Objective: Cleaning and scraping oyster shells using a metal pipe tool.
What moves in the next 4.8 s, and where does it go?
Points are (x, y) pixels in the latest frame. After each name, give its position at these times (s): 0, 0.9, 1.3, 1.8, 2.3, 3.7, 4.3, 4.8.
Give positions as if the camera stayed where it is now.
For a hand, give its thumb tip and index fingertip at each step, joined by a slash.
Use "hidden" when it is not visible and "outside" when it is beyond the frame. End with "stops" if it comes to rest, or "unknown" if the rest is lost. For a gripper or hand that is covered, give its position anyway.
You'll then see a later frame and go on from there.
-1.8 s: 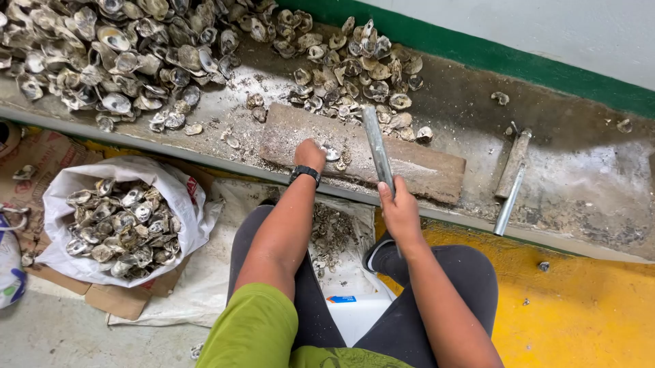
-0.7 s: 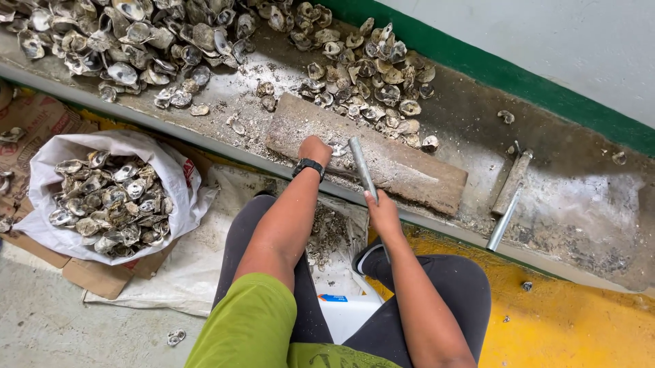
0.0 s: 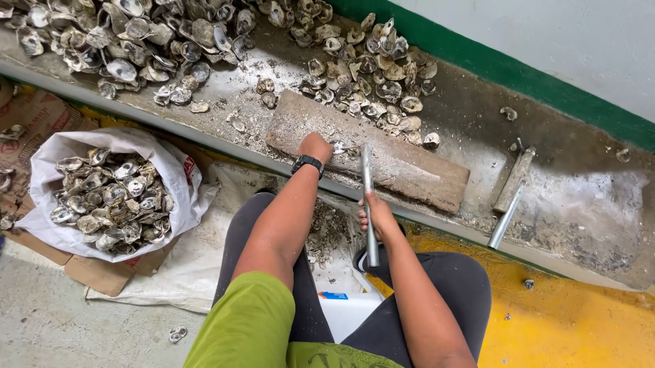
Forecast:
metal pipe tool with spike: (368, 199) (377, 163) (388, 162) (364, 171) (394, 171) (359, 166) (361, 172) (396, 188)
small whitish oyster shell: (337, 147) (328, 133) (328, 132) (327, 132) (333, 134) (335, 141) (336, 146) (305, 136)
left hand: (330, 147)/(322, 149) (326, 150)/(330, 140) (327, 145)/(330, 139) (328, 141)/(330, 137) (328, 132)/(326, 136) (330, 144)/(323, 138) (329, 144)/(322, 140) (301, 137)/(302, 130)
right hand: (369, 190)/(361, 205) (378, 180)/(384, 183) (384, 181)/(385, 186) (368, 188)/(377, 189) (391, 176)/(391, 185) (366, 184)/(373, 186) (361, 188)/(373, 191) (391, 187)/(389, 198)

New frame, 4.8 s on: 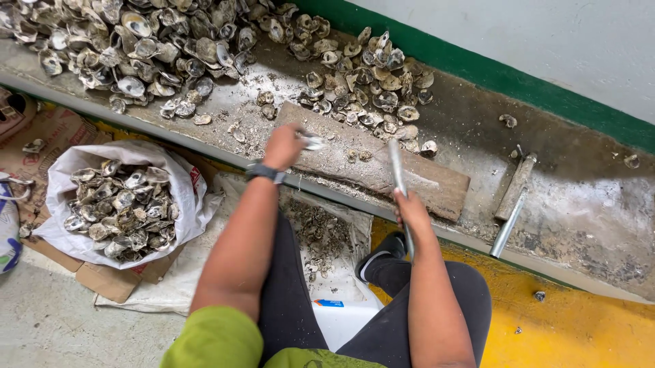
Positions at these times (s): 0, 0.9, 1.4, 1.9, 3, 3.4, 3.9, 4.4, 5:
metal pipe tool with spike: (400, 191) (393, 227) (384, 217) (378, 204) (406, 184) (409, 182) (411, 180) (416, 174) (384, 177)
knobbly oyster shell cluster: (380, 53) (380, 53) (380, 53) (380, 53) (380, 53) (387, 61) (383, 67) (395, 171) (346, 152)
left hand: (306, 142)/(307, 135) (279, 200)/(277, 186) (250, 246)/(249, 233) (271, 235)/(262, 218) (373, 80)/(381, 57) (380, 78)/(380, 64) (367, 81)/(375, 81) (382, 172)/(384, 166) (341, 158)/(322, 147)
right hand: (396, 190)/(394, 201) (389, 216)/(386, 225) (384, 207)/(384, 206) (375, 194)/(374, 200) (406, 171)/(401, 174) (412, 169)/(405, 172) (417, 169)/(408, 172) (402, 171)/(407, 164) (380, 203)/(390, 194)

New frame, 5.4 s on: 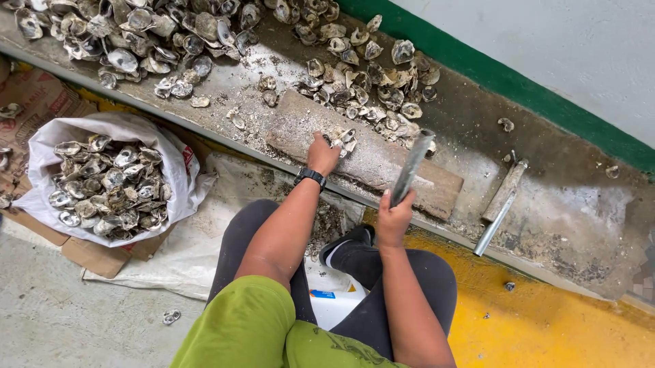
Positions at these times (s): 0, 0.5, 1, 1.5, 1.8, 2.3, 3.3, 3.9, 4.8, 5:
metal pipe tool with spike: (407, 174) (381, 172) (377, 195) (402, 192) (412, 163) (416, 174) (387, 163) (423, 185) (387, 163) (422, 191)
knobbly oyster shell cluster: (343, 142) (342, 139) (343, 141) (341, 129) (351, 135) (353, 133) (355, 138) stops
left hand: (337, 148)/(315, 132) (338, 145)/(317, 133) (337, 147)/(319, 134) (340, 133)/(329, 133) (340, 152)/(335, 134) (341, 150)/(334, 133) (342, 150)/(336, 132) (341, 148)/(340, 136) (344, 154)/(338, 137) (346, 155)/(340, 139)
right hand: (380, 190)/(390, 188) (373, 190)/(381, 185) (368, 202)/(371, 195) (387, 190)/(392, 190) (392, 184)/(404, 179) (388, 186)/(393, 186) (377, 187)/(383, 188) (393, 184)/(404, 177) (377, 185)/(385, 186) (395, 185)/(400, 184)

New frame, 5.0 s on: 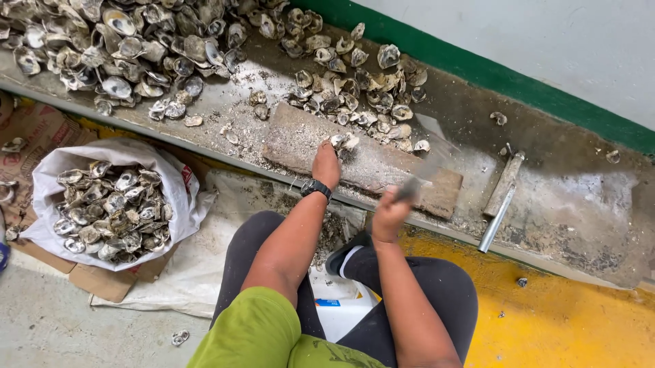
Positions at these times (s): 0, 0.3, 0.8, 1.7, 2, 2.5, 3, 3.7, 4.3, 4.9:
metal pipe tool with spike: (411, 187) (413, 163) (374, 189) (359, 179) (374, 168) (430, 185) (439, 195) (362, 168) (376, 177) (373, 192)
right hand: (384, 184)/(390, 182) (385, 179)/(391, 179) (365, 187)/(372, 187) (356, 197)/(369, 195) (374, 192)/(381, 183) (396, 184)/(403, 184) (397, 187)/(396, 190) (362, 192)/(376, 186) (365, 189)/(369, 189) (363, 193)/(368, 196)

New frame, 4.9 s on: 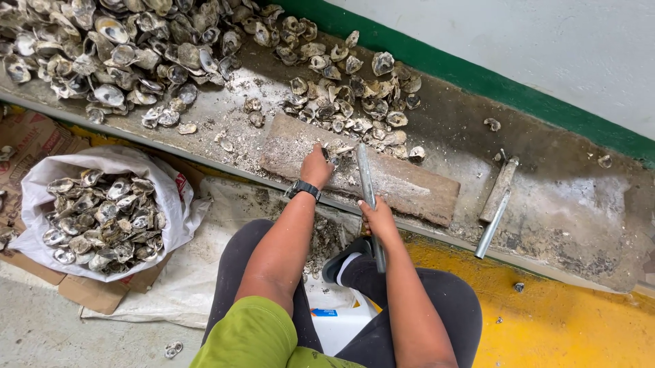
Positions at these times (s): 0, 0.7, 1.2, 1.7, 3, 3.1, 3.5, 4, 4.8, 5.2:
metal pipe tool with spike: (369, 202) (361, 180) (372, 171) (370, 171) (373, 169) (391, 176) (391, 179) (381, 172) (409, 188) (420, 191)
knobbly oyster shell cluster: (337, 152) (337, 153) (343, 150) (340, 147) (332, 149) (329, 147) (325, 139) (331, 142) (336, 150) (334, 147)
left hand: (330, 165)/(320, 148) (338, 169)/(323, 156) (338, 169)/(325, 158) (337, 167)/(326, 159) (326, 152)/(306, 148) (322, 148)/(304, 145) (313, 147)/(313, 137) (329, 140)/(330, 140) (334, 155)/(329, 156) (334, 157)/(329, 154)
right hand: (360, 203)/(365, 206) (361, 204)/(370, 201) (368, 196)/(376, 199) (366, 200)/(377, 197) (364, 192)/(370, 192) (375, 185)/(380, 185) (378, 185)/(382, 186) (369, 189)/(375, 187) (374, 195)/(386, 188) (383, 195)/(388, 195)

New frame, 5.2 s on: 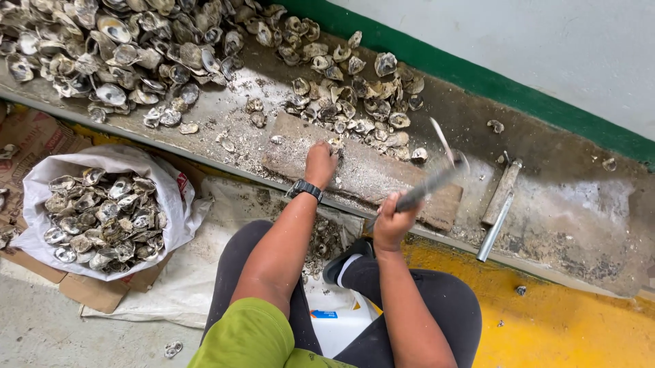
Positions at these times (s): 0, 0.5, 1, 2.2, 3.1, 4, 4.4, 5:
metal pipe tool with spike: (422, 191) (414, 178) (347, 180) (406, 192) (386, 184) (360, 189) (404, 185) (409, 186)
left hand: (335, 156)/(330, 154) (325, 146)/(320, 138) (321, 143)/(319, 154) (324, 149)/(317, 160) (321, 161)/(324, 145) (322, 161)/(324, 150) (324, 163)/(324, 156) (326, 159)/(326, 145)
right hand: (384, 195)/(389, 195) (390, 187)/(398, 184) (354, 204)/(366, 195) (373, 197)/(380, 195) (373, 196)/(378, 195) (362, 215)/(374, 204) (377, 196)/(384, 194) (391, 194)/(397, 193)

